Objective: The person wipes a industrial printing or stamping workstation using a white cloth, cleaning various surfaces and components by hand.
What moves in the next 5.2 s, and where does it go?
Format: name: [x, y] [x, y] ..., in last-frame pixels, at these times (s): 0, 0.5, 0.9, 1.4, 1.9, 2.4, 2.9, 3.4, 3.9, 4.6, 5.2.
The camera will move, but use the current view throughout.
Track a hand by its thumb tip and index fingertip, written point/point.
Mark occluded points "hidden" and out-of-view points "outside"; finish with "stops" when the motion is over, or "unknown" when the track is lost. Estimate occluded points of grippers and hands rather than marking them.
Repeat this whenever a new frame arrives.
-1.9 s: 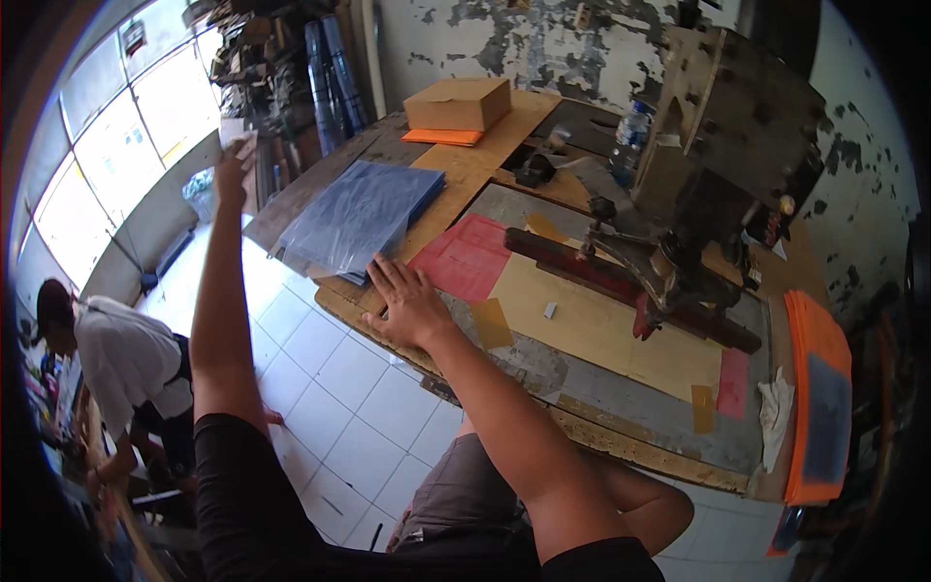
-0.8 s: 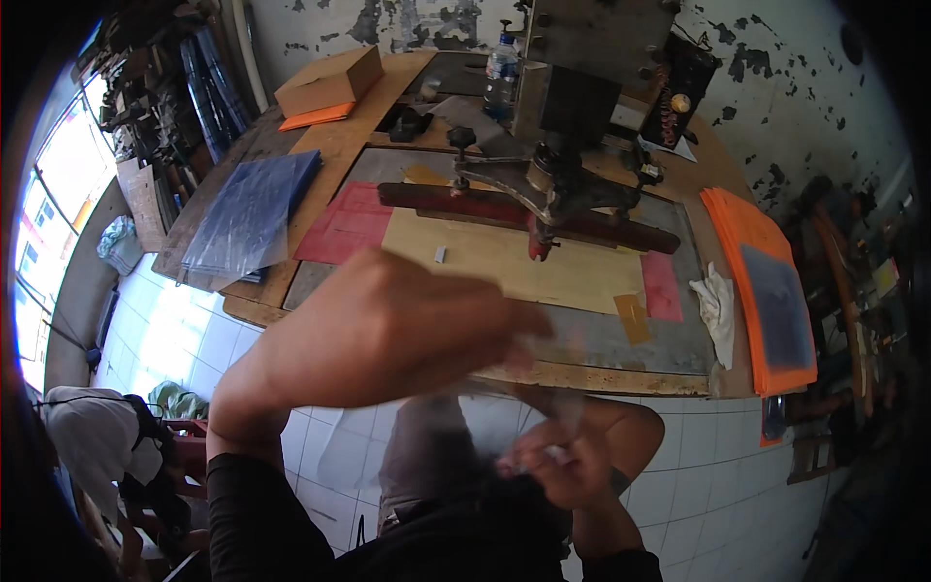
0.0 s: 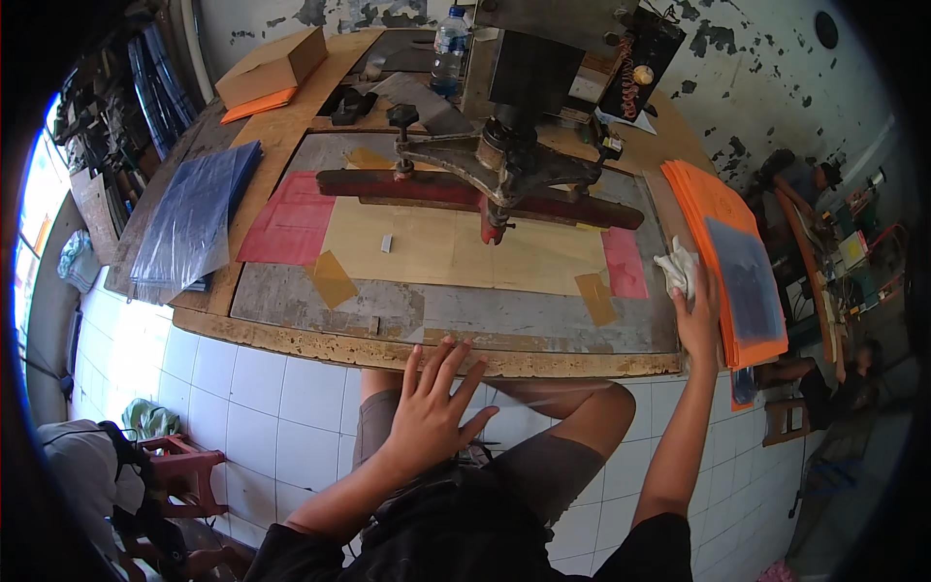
white cloth: [678, 272] [611, 262] [564, 263] [403, 270] [430, 264] [486, 286] [507, 324] [508, 323] [517, 269] [551, 271] [578, 282]
clear plastic sheet: [509, 349] [507, 343] [509, 335] [505, 333] [510, 331] [513, 334] [517, 333] [514, 331] [502, 333] [506, 329] [498, 332]
left hand: [491, 411]/[485, 364] [479, 379]/[476, 335] [469, 364]/[457, 327] [468, 361]/[445, 302] [470, 362]/[464, 316] [466, 367]/[460, 318] [462, 367]/[455, 315] [461, 370]/[443, 292] [467, 366]/[443, 286] [463, 332]/[456, 273] [458, 335]/[451, 272]
right hand: [680, 286]/[698, 264] [617, 304]/[630, 264] [583, 302]/[588, 268] [470, 306]/[452, 274] [490, 305]/[472, 278] [532, 336]/[512, 305] [505, 394]/[483, 365] [518, 369]/[505, 339] [545, 315]/[535, 286] [560, 312]/[558, 279] [587, 345]/[592, 310]

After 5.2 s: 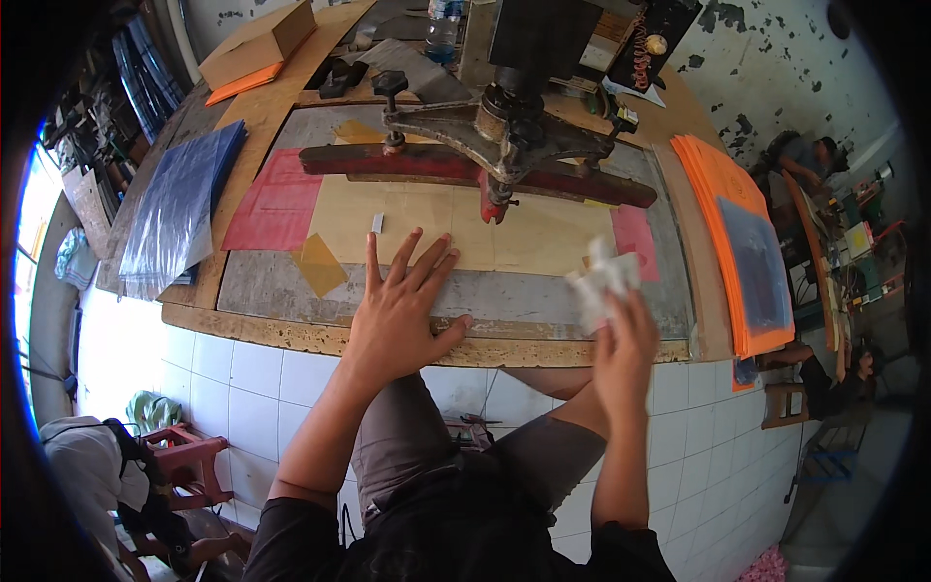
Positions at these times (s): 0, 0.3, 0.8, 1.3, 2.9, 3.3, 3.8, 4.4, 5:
white cloth: [602, 284] [545, 325] [529, 336] [522, 346] [515, 341] [497, 351] [657, 337] [665, 312] [715, 308]
clear plastic sheet: [503, 317] [503, 319] [502, 320] [500, 319] [500, 325] [500, 325] [503, 326] [509, 326] [520, 331]
left hand: [460, 319]/[452, 252] [458, 319]/[452, 252] [457, 317]/[450, 250] [454, 316]/[451, 245] [474, 332]/[457, 275] [473, 324]/[461, 267] [476, 325]/[459, 267] [473, 324]/[460, 268] [468, 348]/[478, 307]
right hand: [596, 330]/[603, 293] [559, 361]/[557, 328] [541, 375]/[536, 348] [528, 388]/[520, 368] [523, 384]/[519, 360] [490, 394]/[483, 376] [644, 367]/[652, 352] [653, 339]/[661, 325] [675, 332]/[691, 306]

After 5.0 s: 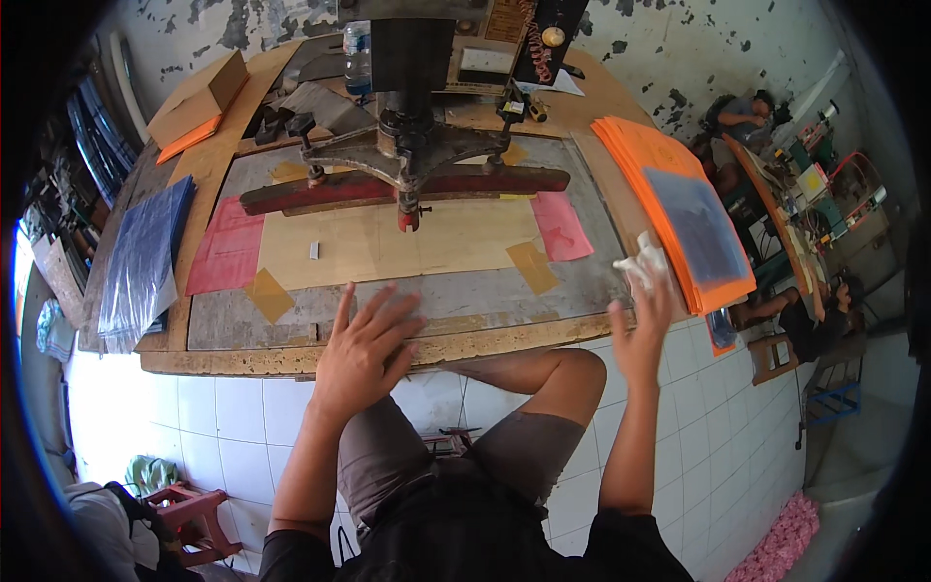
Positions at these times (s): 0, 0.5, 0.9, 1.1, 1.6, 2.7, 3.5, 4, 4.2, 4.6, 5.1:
white cloth: [644, 268] [651, 286] [651, 286] [651, 286] [638, 268] [412, 295] [523, 227] [376, 292] [388, 253] [412, 261] [437, 300]
clear plastic sheet: [458, 327] [467, 406] [465, 312] [468, 315] [457, 317] [456, 308] [454, 311] [452, 314] stops
left hand: [413, 351]/[415, 311] [388, 415]/[398, 410] [416, 236]/[414, 183] [410, 302]/[413, 266] [407, 358]/[400, 323] [412, 370]/[410, 332] [416, 367]/[412, 328] [412, 369]/[407, 335] [414, 369]/[410, 333] [412, 370]/[408, 336] [410, 369]/[391, 300]
right hand: [617, 302]/[627, 273] [568, 375]/[568, 369] [594, 295]/[586, 286] [590, 300]/[589, 290] [643, 272]/[657, 250] [450, 334]/[429, 312] [538, 251]/[535, 231] [408, 334]/[386, 316] [419, 288]/[393, 265] [445, 298]/[426, 272] [476, 330]/[463, 301]

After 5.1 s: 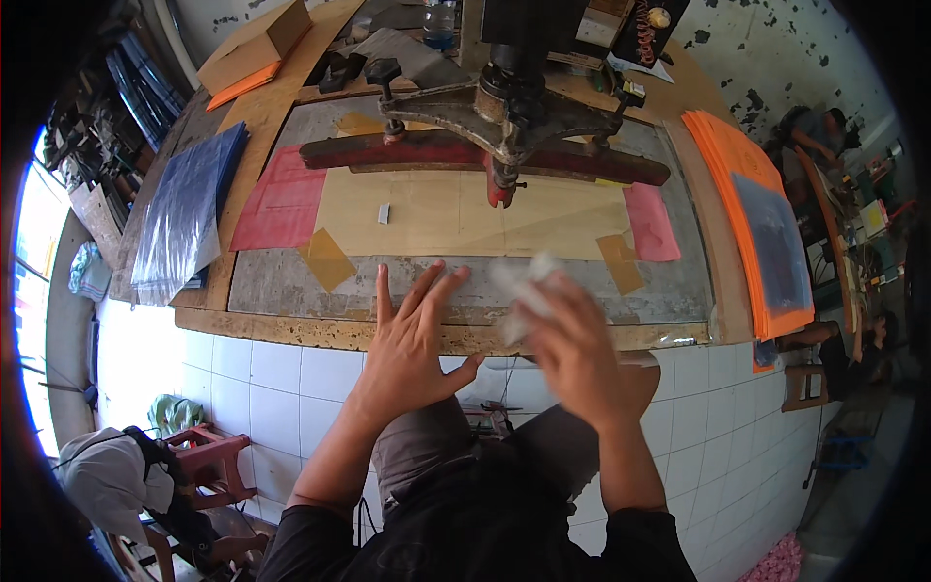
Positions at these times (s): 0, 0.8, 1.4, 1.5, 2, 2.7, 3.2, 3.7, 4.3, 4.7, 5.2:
white cloth: [525, 294] [621, 265] [618, 258] [618, 240] [467, 331] [520, 304] [497, 342] [575, 300] [600, 315] [544, 309] [523, 306]
clear plastic sheet: [524, 306] [516, 305] [516, 302] [517, 301] [506, 305] [500, 304] stops
left hand: [472, 355]/[463, 280] [474, 361]/[465, 272] [466, 324]/[443, 265] [450, 305]/[439, 251] [442, 290]/[444, 234] [446, 291]/[441, 230] [456, 293]/[432, 223] [464, 318]/[464, 272] [474, 316]/[461, 262] [461, 318]/[460, 263] [465, 318]/[459, 262]
right hand: [550, 322]/[541, 289] [616, 308]/[616, 275] [610, 289]/[613, 260] [611, 268]/[613, 240] [476, 370]/[458, 339] [531, 349]/[514, 320] [521, 379]/[499, 354] [574, 331]/[571, 306] [590, 346]/[592, 319] [551, 339]/[549, 314] [533, 344]/[519, 322]

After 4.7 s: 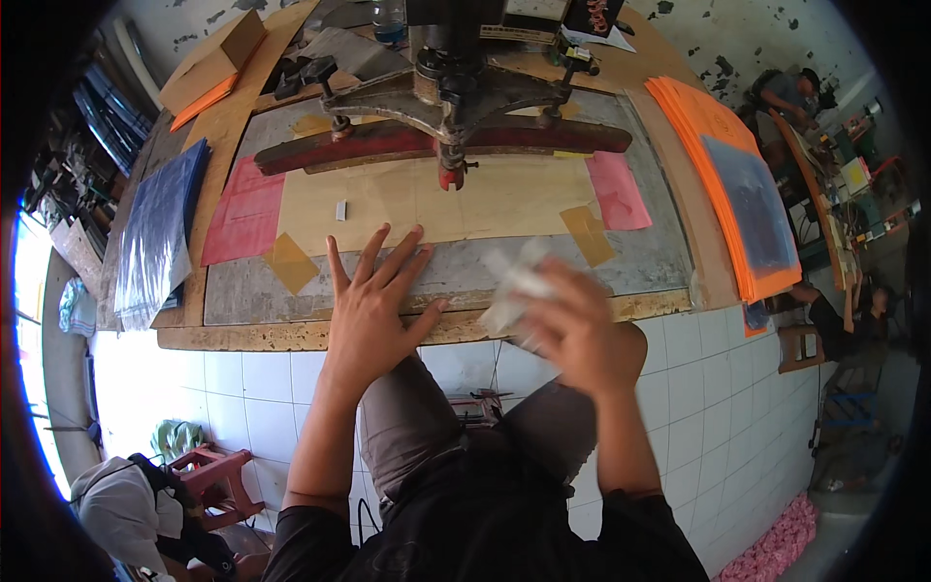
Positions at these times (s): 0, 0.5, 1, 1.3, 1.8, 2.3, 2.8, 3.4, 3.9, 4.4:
white cloth: [516, 290] [493, 288] [507, 289] [618, 230] [576, 191] [607, 235] [533, 218] [504, 211] [617, 228] [571, 185]
clear plastic sheet: [468, 285] [473, 281] [483, 275] [488, 274] [490, 270] [489, 281] [492, 281] stops
left hand: [433, 306]/[427, 250] [437, 305]/[426, 249] [436, 318]/[425, 262] [439, 324]/[427, 267] [442, 326]/[430, 272] [463, 363]/[449, 320] [458, 354]/[447, 320] [450, 354]/[444, 323] stops
right hand: [528, 319]/[524, 294] [510, 326]/[492, 304] [523, 328]/[508, 299] [614, 255]/[614, 231] [576, 216]/[573, 191] [594, 276]/[593, 242] [543, 249]/[529, 220] [522, 239]/[509, 213] [616, 248]/[618, 220] [567, 203]/[559, 180]

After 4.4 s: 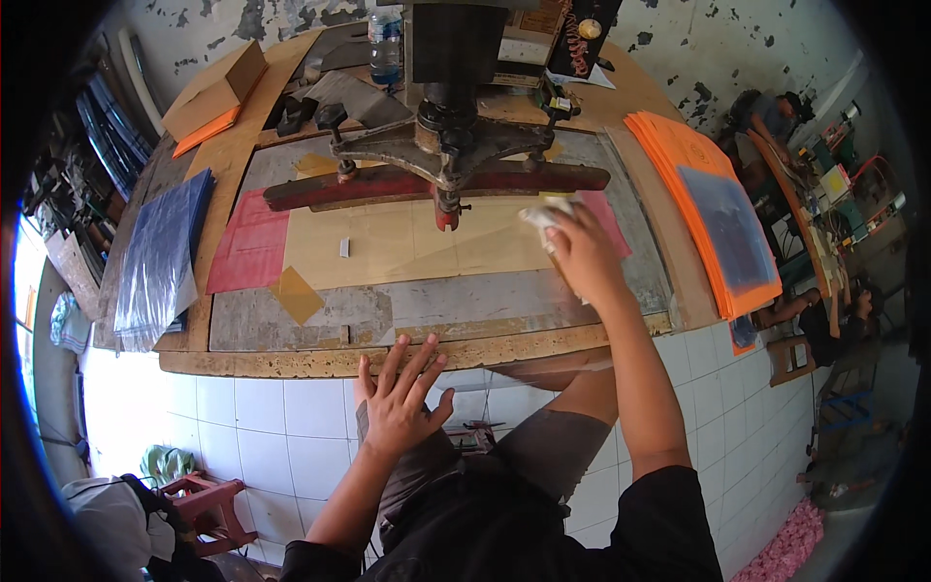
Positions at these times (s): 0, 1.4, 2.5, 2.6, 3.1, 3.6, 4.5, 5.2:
white cloth: [548, 223] [398, 276] [526, 267] [516, 291] [519, 242] [512, 323] [687, 269] [687, 269]
clear plastic sheet: [483, 314] [474, 316] [467, 323] [467, 325] [469, 313] [458, 317] [467, 357] [450, 355]
left hand: [442, 390]/[440, 360] [444, 390]/[441, 358] [442, 387]/[432, 344] [439, 375]/[428, 330] [402, 294]/[417, 249] [405, 292]/[418, 254] [429, 406]/[425, 361] [321, 301]/[296, 262]
right hand: [545, 240]/[537, 219] [420, 294]/[391, 280] [543, 288]/[532, 267] [536, 307]/[525, 285] [525, 264]/[518, 238] [540, 354]/[516, 333] [516, 392]/[504, 380] [599, 307]/[587, 301]

